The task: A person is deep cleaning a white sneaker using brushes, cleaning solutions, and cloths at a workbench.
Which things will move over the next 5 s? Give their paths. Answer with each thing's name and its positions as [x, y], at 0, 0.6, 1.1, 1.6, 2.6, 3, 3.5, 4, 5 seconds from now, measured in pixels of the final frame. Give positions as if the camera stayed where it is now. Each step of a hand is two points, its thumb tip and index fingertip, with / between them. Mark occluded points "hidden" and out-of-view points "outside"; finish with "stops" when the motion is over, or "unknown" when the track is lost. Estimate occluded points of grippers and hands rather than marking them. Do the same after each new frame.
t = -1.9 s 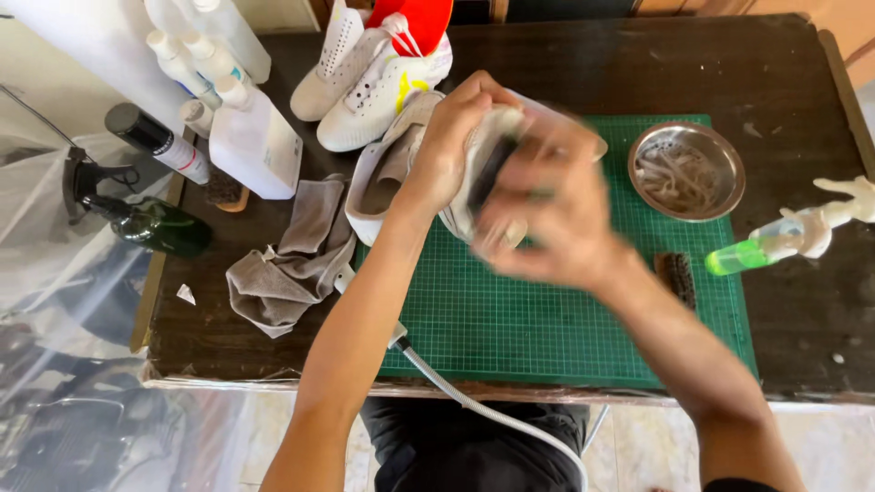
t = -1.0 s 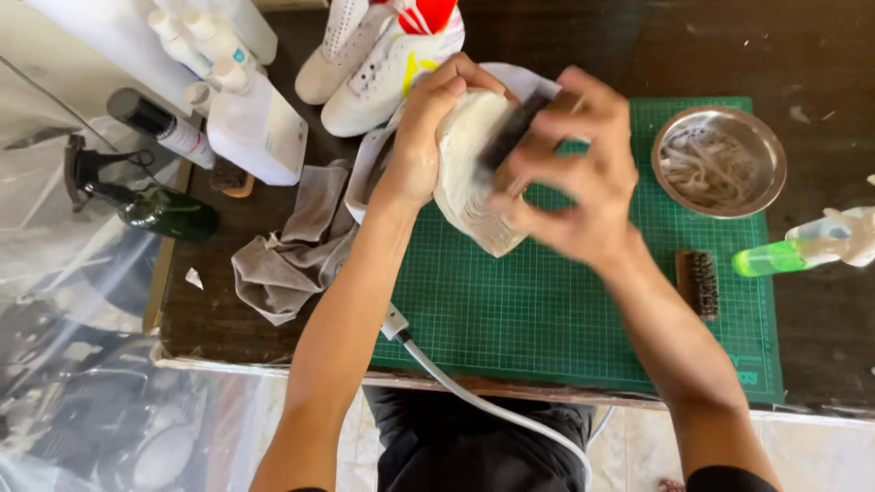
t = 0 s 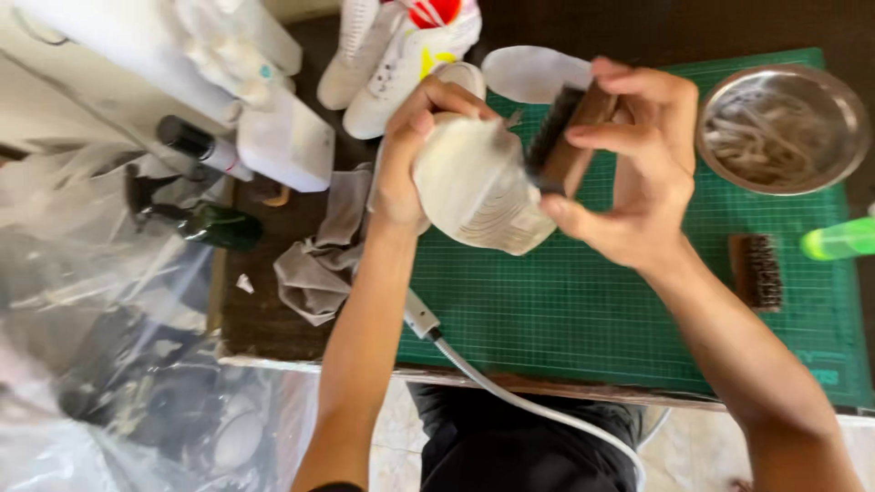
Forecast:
white sneaker with cream sole: [479, 184] [464, 202] [489, 174] [484, 167] [479, 170] [485, 187] [491, 187] [495, 186] [495, 193]
wooden scrub brush with dark bristles: [570, 137] [520, 211] [487, 207] [477, 218] [490, 202] [563, 102] [570, 98] [562, 128] [561, 139]
left hand: [428, 117]/[471, 118] [404, 156]/[444, 144] [457, 96]/[493, 101] [474, 89]/[502, 98] [483, 93]/[513, 107] [490, 100]/[515, 116] [487, 106]/[515, 119] [477, 111]/[504, 114] [465, 119]/[499, 118]
right hand: [548, 198]/[575, 138] [495, 272]/[518, 195] [449, 268]/[469, 236] [459, 275]/[458, 236] [465, 269]/[473, 219] [518, 155]/[554, 101] [521, 152]/[565, 96] [529, 168]/[571, 121] [545, 156]/[575, 119]

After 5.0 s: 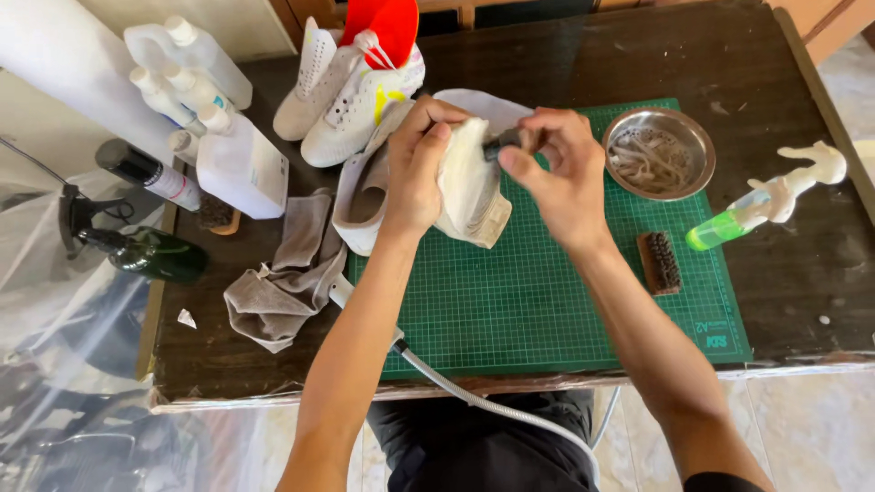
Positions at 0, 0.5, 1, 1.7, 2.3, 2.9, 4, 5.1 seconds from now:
white sneaker with cream sole: [468, 184] [460, 189] [461, 183] [460, 183] [460, 168] [462, 174] [466, 176] [458, 169]
wooden scrub brush with dark bristles: [515, 142] [503, 125] [504, 140] [480, 127] [476, 160] [489, 166] [516, 143] [469, 185]
left hand: [443, 122]/[467, 124] [454, 117]/[470, 131] [454, 113]/[473, 124] [446, 103]/[470, 129] [442, 102]/[471, 118] [441, 110]/[467, 119] [439, 111]/[467, 121] [449, 107]/[480, 120]
right hand: [504, 155]/[525, 128] [473, 174]/[496, 127] [473, 192]/[496, 153] [452, 177]/[461, 130] [447, 226]/[460, 180] [467, 220]/[476, 182] [509, 158]/[527, 130] [439, 223]/[465, 180]

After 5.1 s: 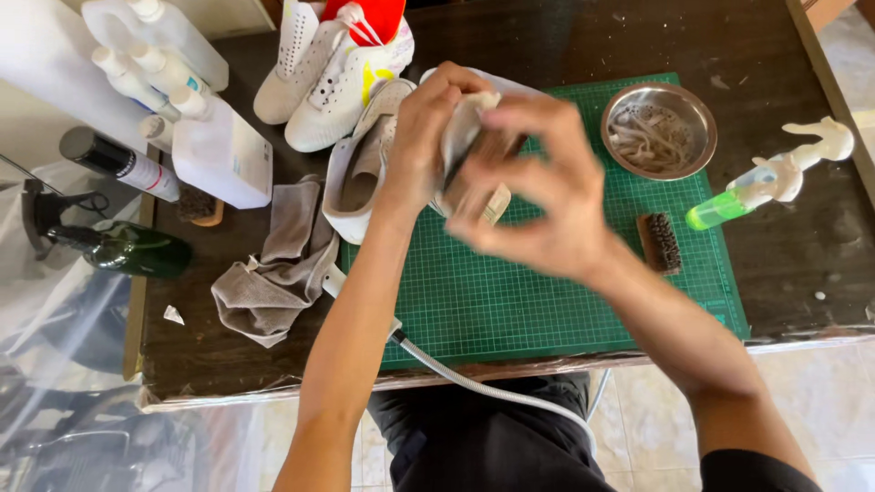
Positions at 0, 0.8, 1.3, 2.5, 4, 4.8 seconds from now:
white sneaker with cream sole: [465, 157] [468, 166] [476, 163] [477, 218] [472, 225] [471, 237]
wooden scrub brush with dark bristles: [479, 175] [500, 155] [531, 179] [520, 255] [528, 206] [507, 193]
left hand: [455, 89]/[487, 103] [463, 91]/[488, 100] [429, 152]/[447, 126] [571, 163]/[559, 127] [456, 295]/[428, 212] [442, 293]/[436, 230]
right hand: [446, 217]/[474, 170] [486, 199]/[501, 165] [515, 212]/[546, 172] [506, 274]/[525, 248] [511, 229]/[535, 205] [498, 205]/[505, 185]

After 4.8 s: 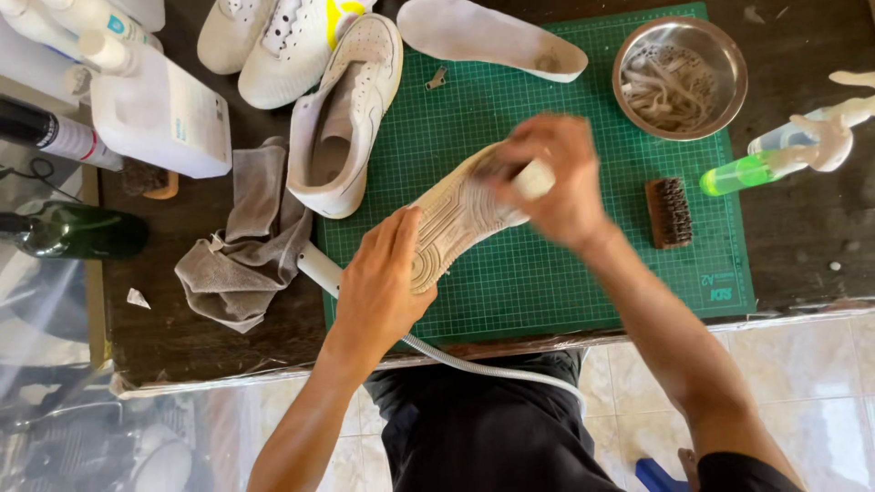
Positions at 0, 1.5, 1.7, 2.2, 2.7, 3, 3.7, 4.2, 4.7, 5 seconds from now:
white sneaker with cream sole: [458, 216] [456, 216] [447, 221] [440, 212] [438, 216] [450, 208] [449, 209] stops
wooden scrub brush with dark bristles: [500, 167] [499, 151] [474, 192] [480, 188] [475, 189] [512, 148] [499, 179] [509, 185] [495, 151] [479, 145]
left hand: [426, 279]/[418, 210] [422, 279]/[413, 215] [420, 279]/[413, 218] [411, 273]/[402, 201] stops
right hand: [489, 180]/[498, 157] [478, 169]/[492, 139] [458, 192]/[463, 177] [460, 206]/[466, 185] [457, 198]/[462, 192] [496, 165]/[507, 132] [483, 203]/[484, 178] [494, 210]/[498, 181] [475, 165]/[480, 138] [462, 164]/[467, 135]

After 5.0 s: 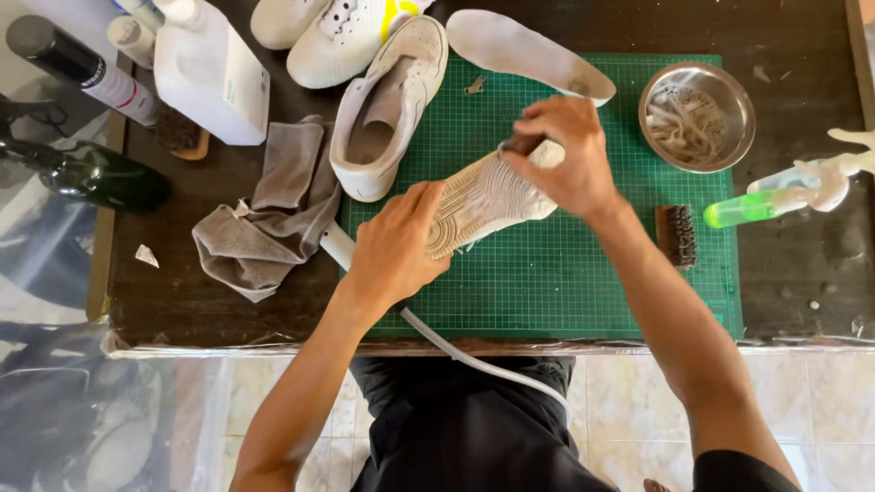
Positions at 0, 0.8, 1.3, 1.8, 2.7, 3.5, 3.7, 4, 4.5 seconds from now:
white sneaker with cream sole: [480, 200] [476, 202] [485, 200] [491, 199] [519, 199] [494, 214] [493, 217] [492, 220] [500, 213]
wooden scrub brush with dark bristles: [524, 142] [518, 161] [532, 170] [574, 165] [548, 218] [529, 214] [535, 212] [533, 212] [524, 221]
left hand: [438, 258]/[443, 187] [436, 260]/[441, 189] [440, 260]/[444, 186] [444, 263]/[445, 188] [499, 250]/[471, 192] [466, 261]/[454, 206] [471, 263]/[463, 204] [466, 263]/[473, 205] [473, 260]/[470, 198]
right hand: [504, 158]/[514, 131] [498, 173]/[499, 159] [513, 180]/[515, 169] [555, 177]/[574, 154] [519, 238]/[541, 214] [501, 252]/[521, 221] [508, 244]/[525, 222] [506, 245]/[520, 225] [503, 253]/[519, 229]

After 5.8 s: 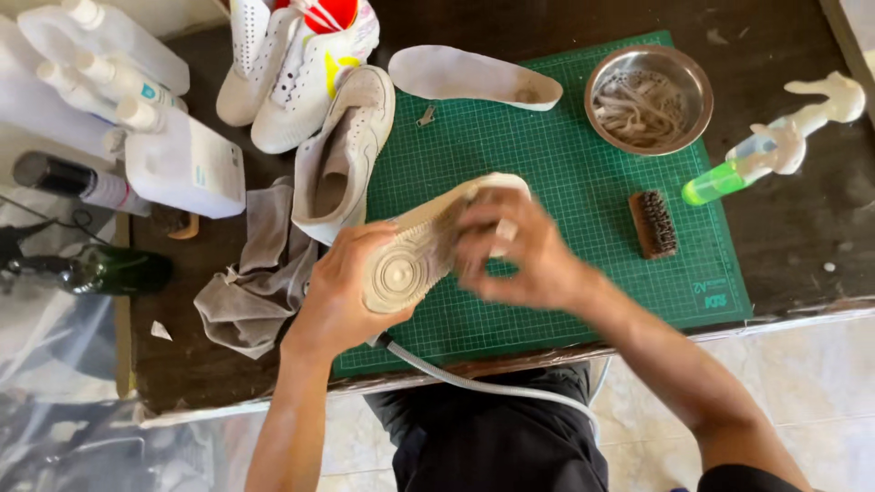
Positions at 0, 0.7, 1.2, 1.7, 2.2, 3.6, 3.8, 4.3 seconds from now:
white sneaker with cream sole: [435, 239] [417, 239] [418, 241] [437, 228] [436, 230] [438, 246] stops
wooden scrub brush with dark bristles: [469, 239] [461, 235] [468, 235] [557, 182] [513, 207] [500, 200] [490, 202] [493, 207]
left hand: [421, 297]/[391, 238] [402, 285]/[386, 233] [402, 286]/[386, 232] [399, 285]/[369, 227] [402, 286]/[382, 231] [433, 289]/[419, 245] [437, 289]/[416, 241] [447, 293]/[420, 242]
right hand: [460, 278]/[459, 254] [452, 276]/[452, 252] [456, 276]/[459, 252] [556, 204]/[570, 163] [499, 227]/[509, 204] [487, 209]/[507, 190] [477, 211]/[496, 193] [477, 222]/[498, 197]

